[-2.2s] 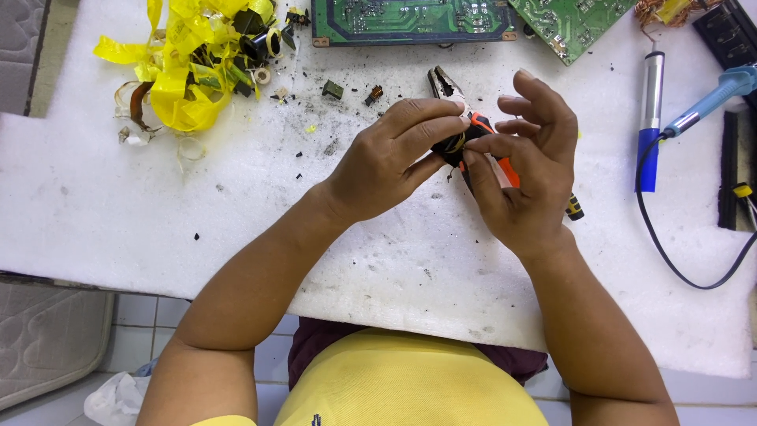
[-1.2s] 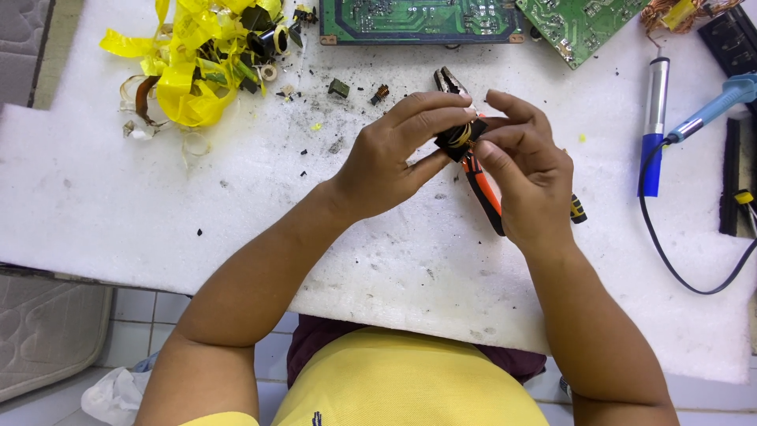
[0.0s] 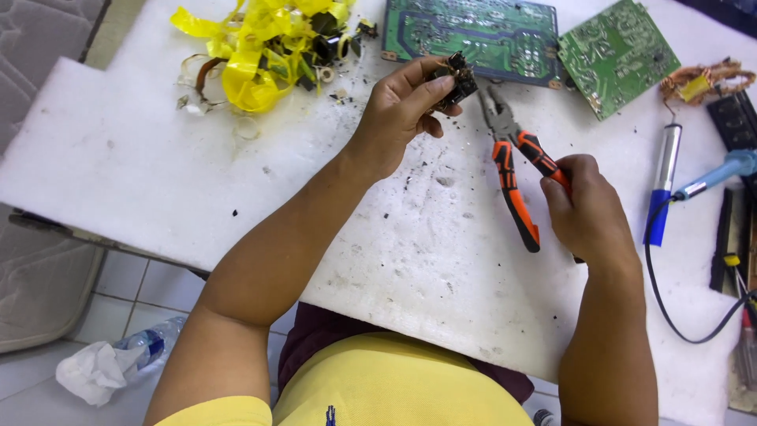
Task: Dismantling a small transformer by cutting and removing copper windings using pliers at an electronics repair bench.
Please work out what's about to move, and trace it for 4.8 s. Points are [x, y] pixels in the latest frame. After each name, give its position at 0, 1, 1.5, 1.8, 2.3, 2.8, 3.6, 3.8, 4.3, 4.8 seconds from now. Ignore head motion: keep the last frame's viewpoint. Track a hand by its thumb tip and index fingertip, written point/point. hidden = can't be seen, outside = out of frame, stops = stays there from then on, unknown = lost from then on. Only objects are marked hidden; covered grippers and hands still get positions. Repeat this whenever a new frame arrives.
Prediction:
small black transformer with copper windings: [455, 82] [414, 36] [438, 68] [433, 71] [433, 78] [438, 81] [422, 51] [433, 54] [448, 79] [447, 75]
orange and black pliers: [519, 156] [475, 162] [475, 170] [468, 173] [464, 177] [470, 175] [484, 184] [498, 174] [498, 166] [494, 169]
left hand: [447, 83]/[456, 65] [409, 40]/[407, 11] [440, 74]/[440, 50] [436, 72]/[438, 54] [438, 75]/[444, 62] [444, 78]/[444, 66] [419, 53]/[420, 36] [430, 65]/[437, 34] [449, 86]/[458, 61] [447, 76]/[457, 52]
right hand: [550, 181]/[558, 176] [504, 200]/[472, 187] [492, 219]/[474, 213] [475, 220]/[457, 207] [463, 222]/[465, 155] [462, 223]/[492, 150] [494, 226]/[501, 200] [509, 219]/[508, 198] [503, 213]/[505, 186] [505, 217]/[504, 195]

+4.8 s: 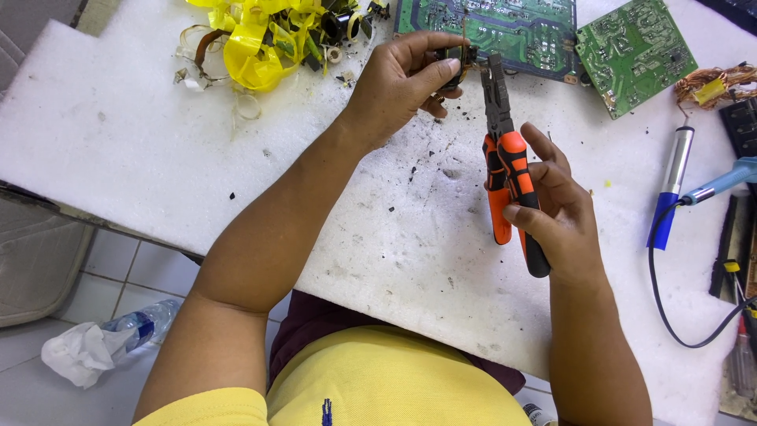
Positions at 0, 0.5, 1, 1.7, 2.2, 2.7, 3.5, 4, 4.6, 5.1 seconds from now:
small black transformer with copper windings: [457, 65] [457, 74] [452, 80] [464, 73] [456, 76] [435, 51] [441, 58] [446, 67] [445, 50] [458, 54]
orange and black pliers: [507, 163] [500, 168] [491, 174] [499, 165] [504, 162] [491, 168] [509, 156] [502, 163] [508, 159] [497, 158]
left hand: [457, 66]/[468, 41] [459, 75]/[473, 51] [454, 80]/[473, 56] [471, 82]/[477, 59] [457, 73]/[468, 56] [427, 46]/[431, 33] [444, 64]/[444, 42] [448, 82]/[455, 40] [448, 68]/[446, 20] [460, 72]/[470, 40]
right hand: [511, 214]/[510, 191] [501, 219]/[499, 197] [474, 223]/[474, 158] [477, 209]/[507, 149] [487, 210]/[495, 149] [496, 213]/[494, 190] [521, 200]/[506, 172] [518, 214]/[503, 184] [529, 214]/[509, 183] [519, 210]/[497, 182]

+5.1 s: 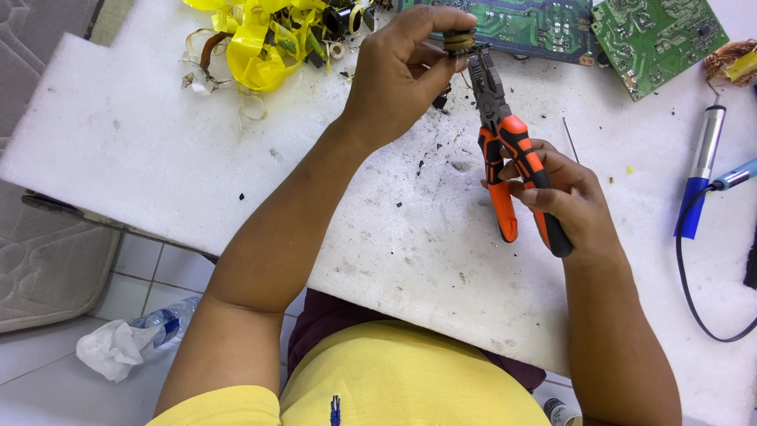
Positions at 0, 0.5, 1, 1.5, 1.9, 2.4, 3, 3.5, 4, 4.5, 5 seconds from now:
small black transformer with copper windings: [460, 41] [466, 37] [441, 21] [472, 40] [476, 40] [476, 33] [464, 44] [432, 67] [417, 40] [465, 49] [463, 48]
orange and black pliers: [506, 148] [501, 150] [503, 150] [517, 150] [519, 151] [505, 159] [487, 157] [468, 177] [498, 165] [537, 158] [516, 162]
left hand: [464, 60]/[471, 26] [452, 36]/[466, 18] [443, 42]/outside [479, 63]/[474, 20] [472, 70]/[472, 24] [454, 45]/[461, 26] [446, 38]/[453, 23] [430, 18]/[471, 65] [407, 2]/[438, 17] [452, 36]/[474, 24] [449, 39]/[468, 8]
right hand: [530, 202]/[506, 173] [517, 188]/[502, 174] [532, 208]/[502, 173] [574, 204]/[516, 159] [575, 203]/[531, 191] [561, 209]/[520, 198] [529, 209]/[495, 197] [521, 217]/[490, 216] [546, 218]/[480, 169] [533, 191]/[524, 182] [524, 187]/[520, 202]

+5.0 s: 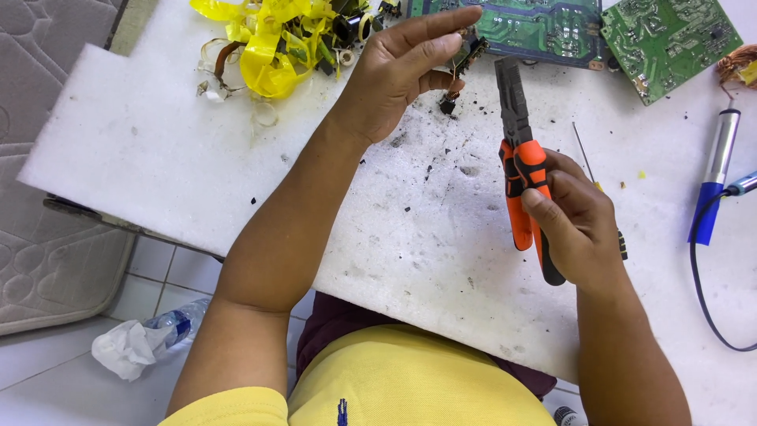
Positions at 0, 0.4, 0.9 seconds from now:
small black transformer with copper windings: [468, 54] [455, 44] [457, 54]
left hand: [454, 46]/[473, 16] [460, 66]/[475, 11] [448, 63]/[473, 13]
right hand: [530, 192]/[526, 207] [532, 194]/[516, 195] [518, 184]/[499, 187]

